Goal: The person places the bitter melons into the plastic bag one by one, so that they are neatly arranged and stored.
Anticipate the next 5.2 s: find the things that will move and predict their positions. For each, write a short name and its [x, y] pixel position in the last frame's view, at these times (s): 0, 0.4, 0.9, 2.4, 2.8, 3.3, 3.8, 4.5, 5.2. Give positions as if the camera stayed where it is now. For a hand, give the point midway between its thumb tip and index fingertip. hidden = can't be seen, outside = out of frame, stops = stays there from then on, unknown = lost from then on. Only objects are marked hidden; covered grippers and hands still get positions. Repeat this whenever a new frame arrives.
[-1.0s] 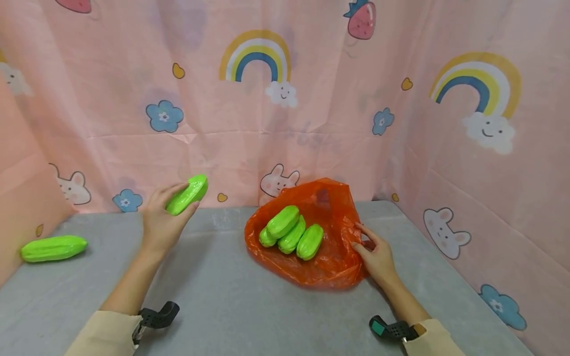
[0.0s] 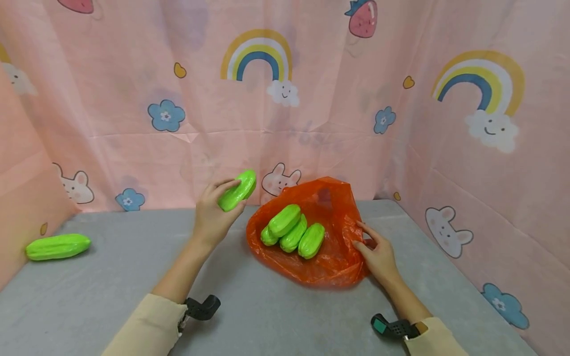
green bitter melon: [238, 191] [256, 187] [267, 184] [281, 192] [297, 200] [307, 211] [311, 223] [312, 225] [307, 222]
left hand: [252, 191] [270, 189] [277, 186] [291, 189] [311, 200] [323, 211] [326, 224] stops

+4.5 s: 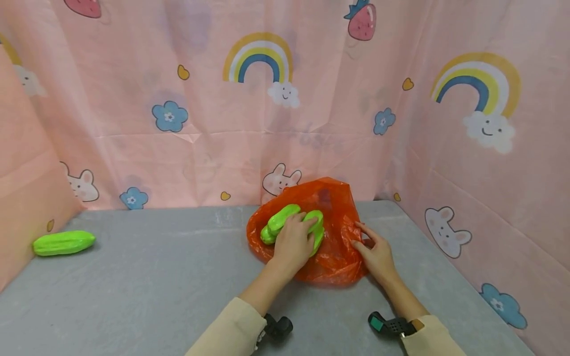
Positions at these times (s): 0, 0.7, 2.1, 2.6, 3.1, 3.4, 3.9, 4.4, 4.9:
green bitter melon: [64, 243] [64, 243] [64, 243] [64, 243] [69, 240] [71, 240] [77, 240] [80, 241] [79, 244]
left hand: [324, 225] [322, 224] [190, 217] [129, 216] [100, 223] [88, 236] [95, 235] stops

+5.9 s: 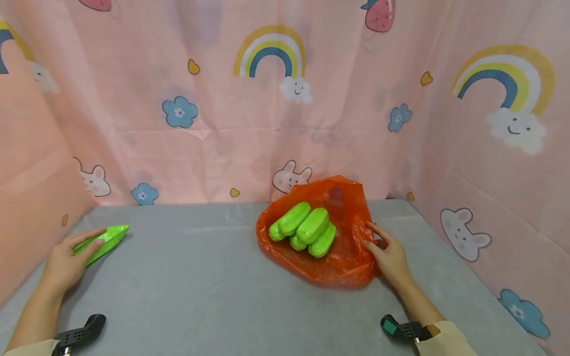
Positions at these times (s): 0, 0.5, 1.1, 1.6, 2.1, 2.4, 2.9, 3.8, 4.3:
green bitter melon: [101, 244] [101, 244] [100, 242] [116, 232] [136, 219] [151, 209] [181, 195] [249, 184] [272, 185]
left hand: [114, 231] [113, 231] [112, 229] [129, 219] [152, 209] [168, 204] [197, 192] [262, 181] [284, 184]

